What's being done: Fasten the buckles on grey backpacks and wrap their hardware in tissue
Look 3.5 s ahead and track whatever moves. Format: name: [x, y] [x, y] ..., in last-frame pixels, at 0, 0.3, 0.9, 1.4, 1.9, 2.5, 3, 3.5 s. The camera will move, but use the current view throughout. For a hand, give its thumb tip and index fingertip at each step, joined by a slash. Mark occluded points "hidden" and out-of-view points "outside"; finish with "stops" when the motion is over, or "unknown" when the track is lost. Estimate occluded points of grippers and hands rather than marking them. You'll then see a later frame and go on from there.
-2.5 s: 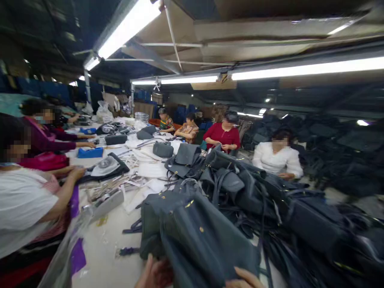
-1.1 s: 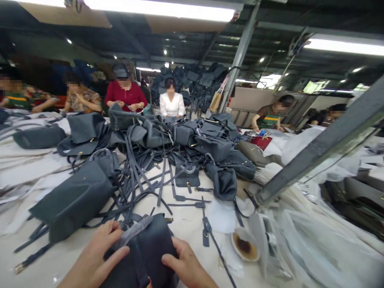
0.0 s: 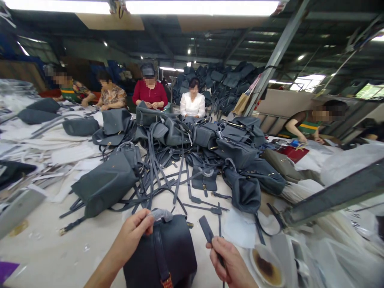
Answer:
grey backpack: [162, 254] [151, 254] [158, 243] [150, 260] [156, 272] [157, 273] [158, 266] [157, 262]
grey leather tag strap: [206, 230] [153, 250] [142, 250] [131, 260] [143, 262] [147, 260] [151, 251] [151, 253]
left hand: [155, 214]/[149, 231] [152, 215]/[151, 227] [145, 231]/[159, 224] [146, 250]/[145, 244] [152, 260]/[150, 249] [155, 261]/[151, 252] [160, 250]/[158, 244] [164, 265]/[163, 245]
right hand: [210, 237]/[205, 249] [163, 251]/[163, 264] [150, 253]/[153, 269] [145, 263]/[144, 251] [156, 260]/[159, 227] [155, 260]/[159, 231] [160, 255]/[161, 233] [159, 254]/[163, 228]

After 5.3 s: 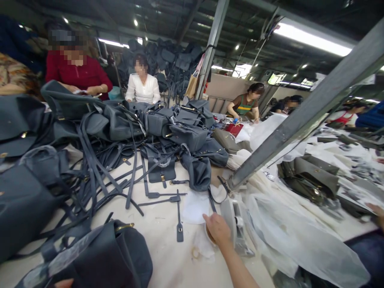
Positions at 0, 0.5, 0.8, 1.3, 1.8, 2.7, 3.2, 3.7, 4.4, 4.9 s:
grey backpack: hidden hidden hidden [88, 287] outside outside outside outside outside outside
white tissue sheet: [196, 207] [196, 211] [182, 245] [173, 253] [172, 253] [179, 253] [172, 258] [169, 260] outside [132, 266]
right hand: [207, 216]/[208, 222] [201, 217]/[206, 224] [191, 249]/[195, 249] [176, 255]/[173, 255] [176, 250]/[174, 251] [206, 237]/[204, 232] [174, 251]/[172, 255] [168, 247]/[168, 253] [130, 277]/[130, 282] [152, 234]/[151, 234]

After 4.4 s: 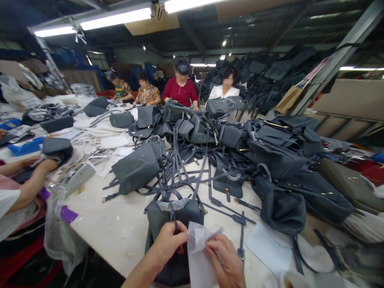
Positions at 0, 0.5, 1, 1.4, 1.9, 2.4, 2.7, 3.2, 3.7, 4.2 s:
grey backpack: [173, 238] [173, 231] [169, 234] [171, 237] [169, 240] [171, 245] stops
grey leather tag strap: [176, 229] [175, 225] [161, 227] [166, 260] [171, 268] [171, 256] [174, 259] [172, 250] [171, 251] [176, 253]
white tissue sheet: [202, 254] [201, 243] [181, 251] [174, 246] [163, 255] [178, 252] [174, 256] [170, 258] [171, 259] [177, 251]
left hand: [188, 238]/[186, 238] [184, 233]/[183, 233] [164, 238]/[164, 238] [167, 238]/[165, 236] [156, 230]/[157, 237] [173, 234]/[170, 236] [175, 234]/[172, 236] [170, 234]/[170, 238] [167, 245]/[175, 239] [173, 231]/[171, 239]
right hand: [209, 249]/[207, 252] [225, 231]/[219, 231] [183, 247]/[184, 248] [169, 235]/[164, 234] [165, 255]/[164, 242] [187, 237]/[170, 244] [174, 249]/[169, 244] [170, 247]/[174, 254] [166, 252]/[169, 252] [184, 239]/[184, 241]

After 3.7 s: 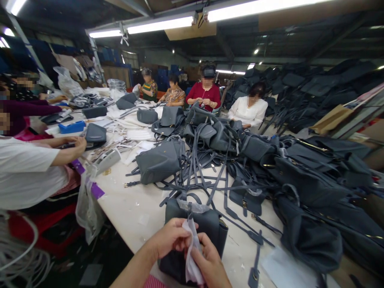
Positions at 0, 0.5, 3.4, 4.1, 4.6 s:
grey backpack: [193, 240] [194, 240] [198, 231] [188, 238] [188, 237]
grey leather tag strap: [193, 244] [199, 247] [188, 233] [183, 243] [183, 243]
white tissue sheet: [193, 251] [199, 246] [188, 230] [183, 243] [182, 245]
small piece of clear tape: hidden hidden [216, 247] [185, 217] hidden
left hand: [192, 237]/[198, 234] [197, 226]/[194, 233] [194, 211]/[190, 217] [189, 217]/[188, 225] [185, 218]/[181, 225]
right hand: [189, 243]/[189, 245] [208, 237]/[205, 239] [213, 243]/[213, 250] [189, 220]/[192, 225] [182, 219]/[184, 214]

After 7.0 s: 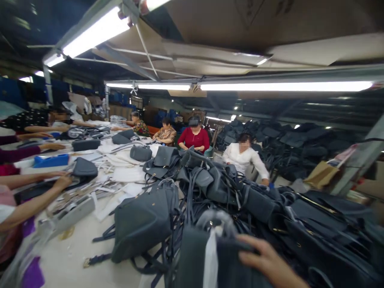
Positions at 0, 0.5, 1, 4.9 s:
grey backpack: [216, 260] [232, 164] stops
grey backpack: [145, 222] [145, 222] [146, 239] outside
right hand: [241, 249]/[236, 237] [193, 203]/[195, 207] [157, 229]/[157, 228] outside

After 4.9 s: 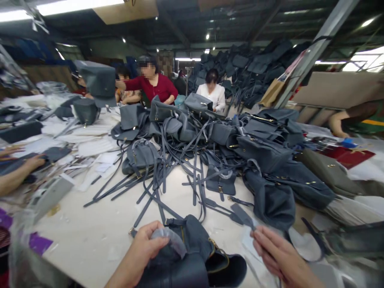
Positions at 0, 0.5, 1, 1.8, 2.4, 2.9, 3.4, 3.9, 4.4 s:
grey backpack: [186, 260] [188, 261] [183, 267] [174, 279] [177, 270] [179, 269] [179, 272] [178, 274] [181, 271]
grey leather tag strap: [242, 215] [176, 251] [163, 251] [141, 251] [146, 251] [149, 251] [149, 248] [151, 251] [158, 255]
left hand: [171, 236]/[162, 240] [172, 243]/[172, 241] unknown
right hand: [251, 232]/[245, 242] [177, 255]/[177, 264] unknown

